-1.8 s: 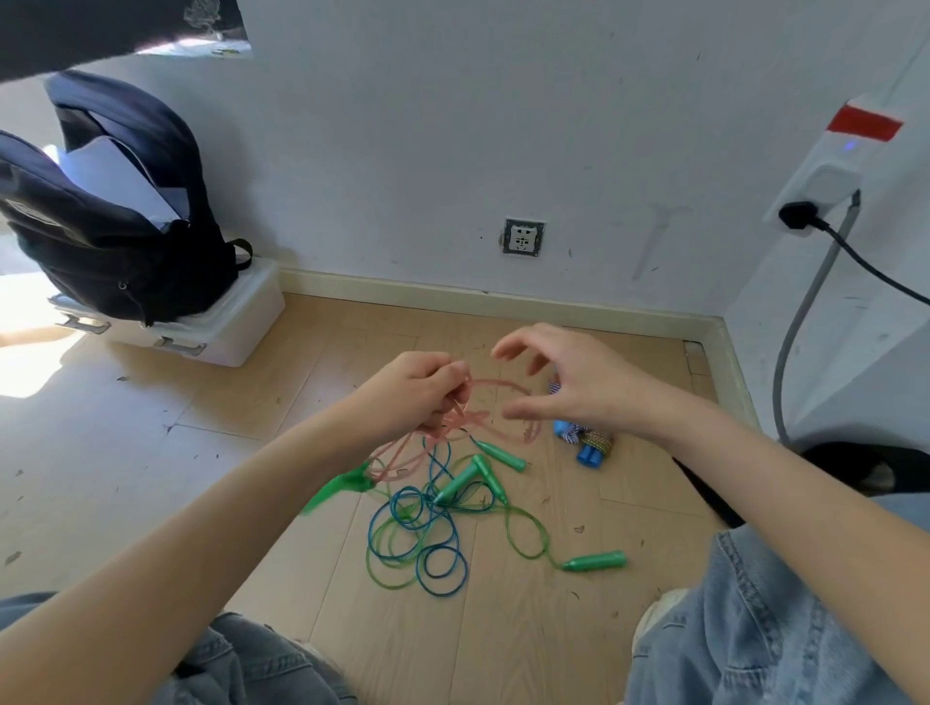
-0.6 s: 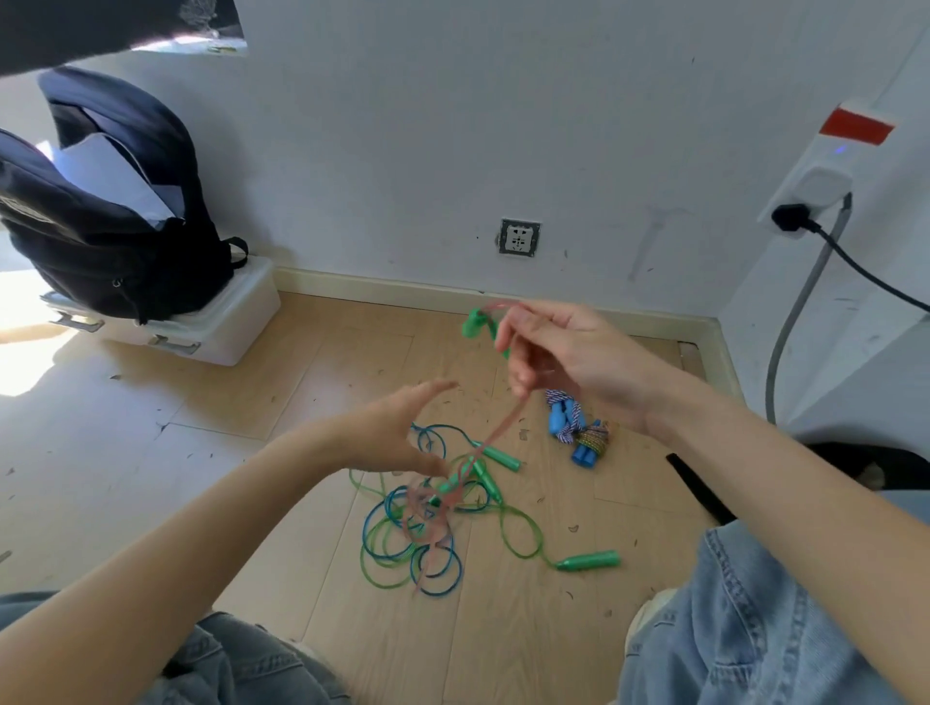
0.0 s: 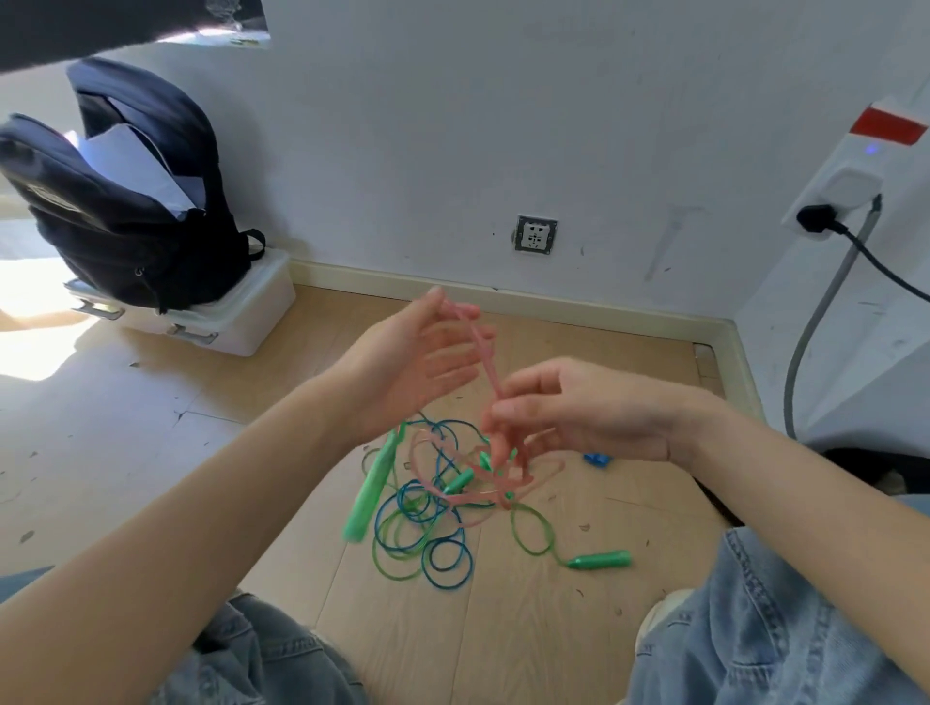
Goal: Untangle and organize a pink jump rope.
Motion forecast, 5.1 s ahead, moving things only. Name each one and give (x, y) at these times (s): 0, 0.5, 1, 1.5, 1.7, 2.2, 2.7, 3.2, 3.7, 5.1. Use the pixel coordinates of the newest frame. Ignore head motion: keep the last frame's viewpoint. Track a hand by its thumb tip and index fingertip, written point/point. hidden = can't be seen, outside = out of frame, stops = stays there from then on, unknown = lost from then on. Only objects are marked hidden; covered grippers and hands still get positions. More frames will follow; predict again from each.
pink jump rope with green handles: (468, 462) (448, 470) (461, 429) (487, 356) (488, 360) (495, 418) (499, 423) (471, 421) (499, 403) (488, 424)
left hand: (451, 286)/(490, 317) (510, 432)/(509, 436) (469, 386)/(476, 404) (412, 333)/(425, 325) (391, 303)/(397, 291) (542, 386)/(527, 383) (522, 381)/(524, 393) (530, 370)/(518, 389) (528, 396)/(540, 359) (498, 440)/(468, 420)
right hand: (485, 403)/(479, 432) (516, 354)/(512, 395) (523, 376)/(531, 398) (570, 348)/(578, 376) (564, 363)/(574, 391) (534, 339)/(536, 310) (538, 353)/(513, 354) (492, 411)/(535, 410) (505, 366)/(507, 372) (494, 405)/(485, 387)

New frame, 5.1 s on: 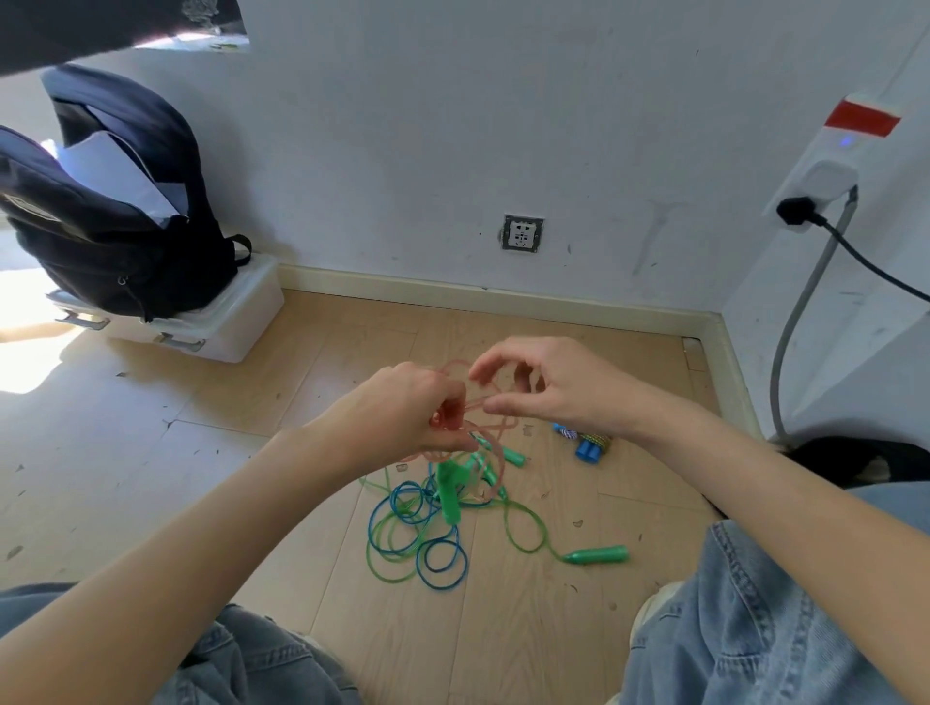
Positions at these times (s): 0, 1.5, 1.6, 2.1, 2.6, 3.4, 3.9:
pink jump rope with green handles: (472, 424) (469, 366) (468, 362) (459, 392) (495, 353) (506, 371) (455, 367)
left hand: (482, 439)/(452, 421) (434, 371)/(442, 357) (415, 355)/(428, 346) (453, 325)/(468, 328) (430, 353)/(440, 335) (474, 331)/(445, 332) (409, 292)/(417, 299)
right hand: (477, 405)/(468, 387) (548, 309)/(538, 319) (557, 298)/(547, 309) (475, 378)/(470, 371) (538, 312)/(543, 359) (571, 314)/(559, 305) (559, 354)/(534, 326)

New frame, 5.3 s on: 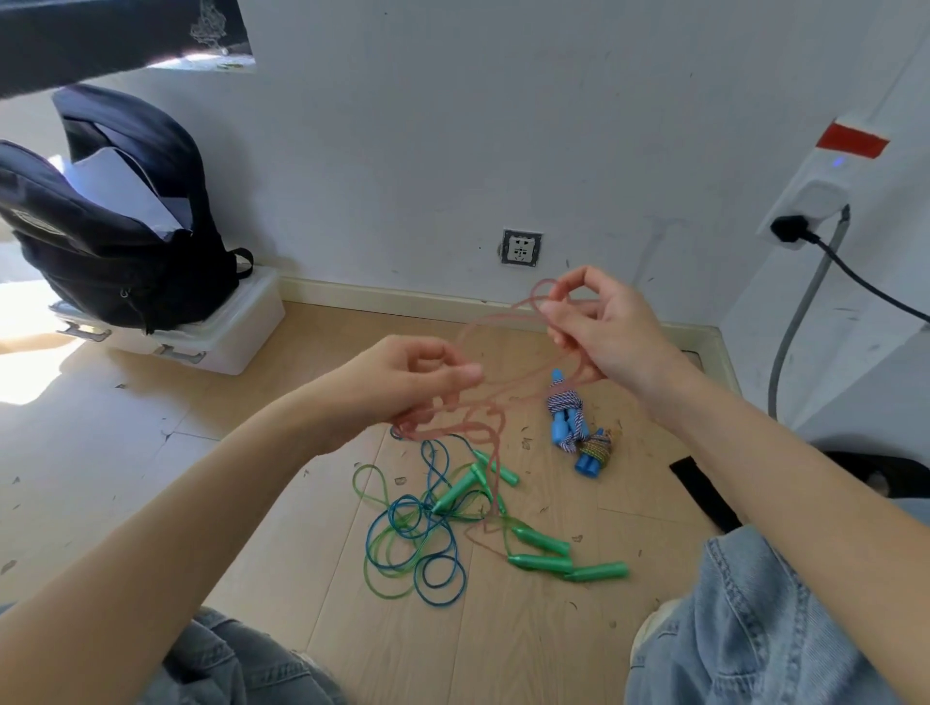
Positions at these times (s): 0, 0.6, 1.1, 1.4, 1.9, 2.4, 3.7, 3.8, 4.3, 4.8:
pink jump rope with green handles: (491, 400) (450, 375) (453, 455) (456, 410) (463, 410) (447, 425) (491, 426) (481, 424) (496, 426) (441, 457)
left hand: (487, 377)/(475, 391) (345, 308)/(335, 306) (468, 388)/(468, 388) (440, 406)/(449, 405) (424, 413)/(415, 418) (423, 365)/(449, 378) (449, 384)/(449, 387) (437, 394)/(440, 392) (496, 388)/(500, 355) (472, 349)/(470, 396)
right hand: (535, 300)/(548, 303) (545, 401)/(561, 397) (490, 363)/(488, 380) (549, 299)/(533, 321) (569, 308)/(575, 346) (551, 390)/(543, 400) (519, 350)/(538, 345) (520, 355)/(537, 338) (509, 318)/(506, 315) (534, 353)/(520, 345)

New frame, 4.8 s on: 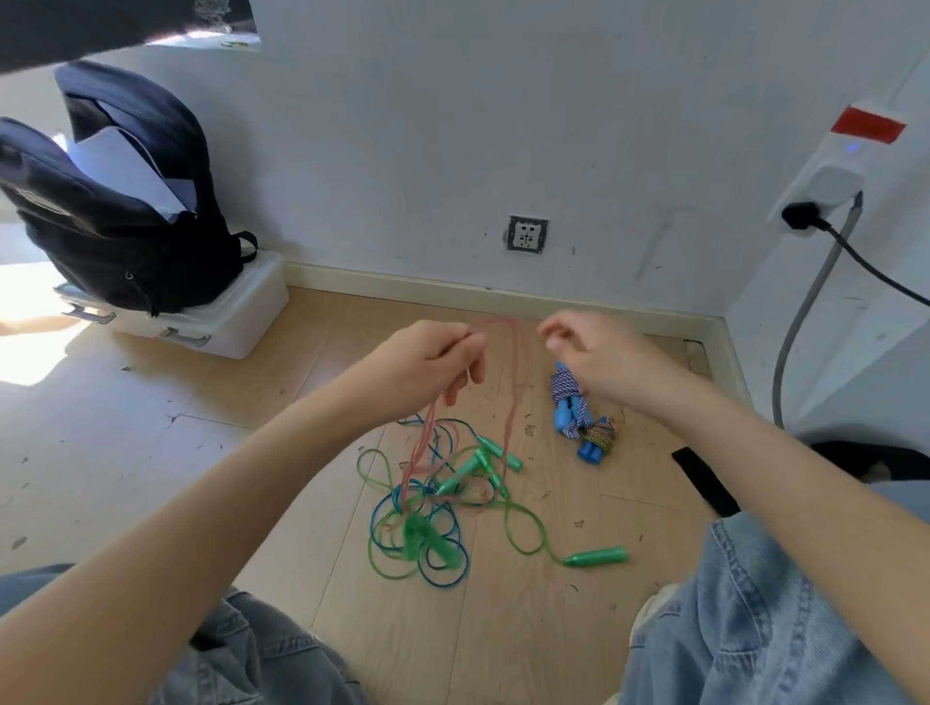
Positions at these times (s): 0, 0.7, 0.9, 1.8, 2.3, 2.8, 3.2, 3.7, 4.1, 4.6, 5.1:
pink jump rope with green handles: (450, 436) (471, 462) (484, 454) (451, 468) (458, 459) (451, 469) (468, 456) (486, 400) (514, 410) (433, 456) (464, 477)
left hand: (482, 330)/(480, 377) (516, 369)/(504, 405) (473, 361)/(455, 396) (506, 391)/(486, 428) (458, 393)/(437, 423) (470, 379)/(456, 426) (480, 379)/(480, 397) (410, 398)/(416, 401) (530, 374)/(549, 354) (498, 370)/(476, 409) (488, 384)/(460, 421)
right hand: (543, 336)/(529, 328) (503, 436)/(476, 377) (520, 322)/(511, 335) (535, 403)/(524, 342) (534, 425)/(521, 365) (553, 363)/(549, 339) (512, 373)/(510, 390) (588, 293)/(571, 316) (516, 301)/(491, 307) (531, 353)/(532, 322) (513, 422)/(485, 365)

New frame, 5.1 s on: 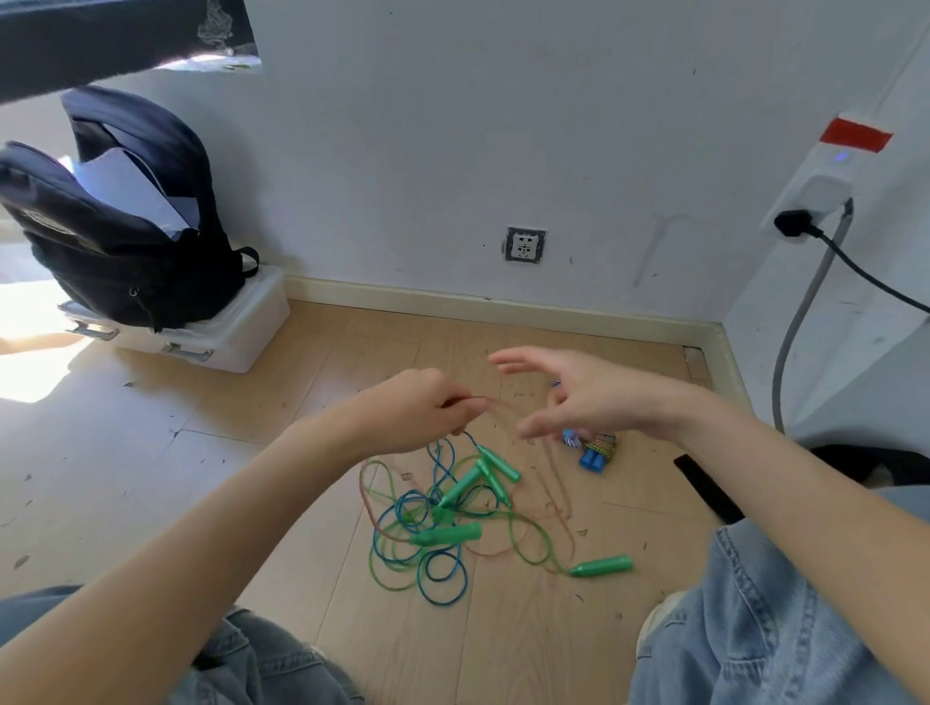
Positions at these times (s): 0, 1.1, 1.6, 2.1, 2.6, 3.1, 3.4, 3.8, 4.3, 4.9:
pink jump rope with green handles: (465, 487) (482, 486) (475, 466) (487, 435) (488, 422) (491, 560) (531, 555) (465, 363) (533, 510) (510, 369)
left hand: (487, 394)/(461, 432) (484, 412)/(475, 440) (506, 430)/(498, 443) (480, 445)/(493, 434) (477, 422)/(482, 422) (485, 566)/(487, 570) (505, 568)/(515, 582) (459, 360)/(469, 364) (506, 505)/(525, 482) (502, 386)/(512, 377)
right hand: (513, 432)/(484, 375) (520, 374)/(521, 389) (504, 412)/(498, 417) (508, 403)/(518, 426) (529, 390)/(522, 394) (511, 548)/(522, 537) (525, 526)/(526, 506) (512, 364)/(513, 396) (519, 393)/(552, 421) (512, 397)/(488, 405)

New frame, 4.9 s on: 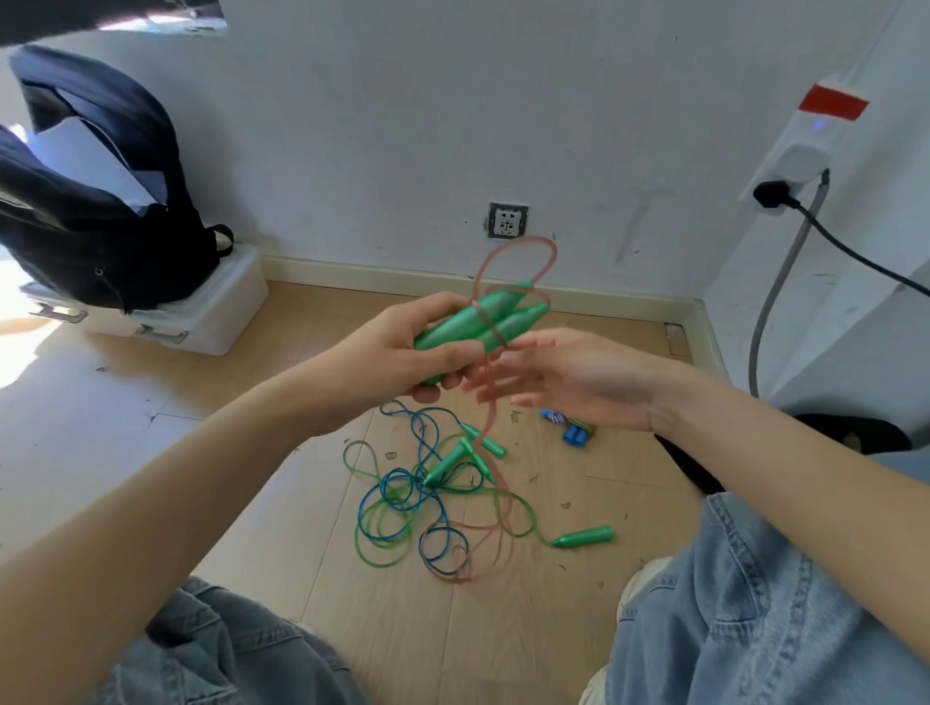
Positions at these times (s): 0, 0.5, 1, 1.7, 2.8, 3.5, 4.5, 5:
pink jump rope with green handles: (487, 334) (465, 386) (488, 408) (483, 385) (488, 453) (453, 365) (447, 394) (466, 479)
left hand: (479, 352)/(490, 342) (456, 396)/(461, 333) (477, 421)/(479, 420) (471, 405)/(482, 421) (457, 446)/(455, 436) (447, 376)/(461, 378) (431, 414)/(448, 413) (449, 493)/(448, 496)
right hand: (491, 366)/(467, 374) (490, 361)/(482, 356) (575, 314)/(566, 292) (481, 357)/(479, 385) (488, 360)/(516, 386) (531, 423)/(520, 360) (483, 404)/(471, 395) (472, 460)/(481, 456)

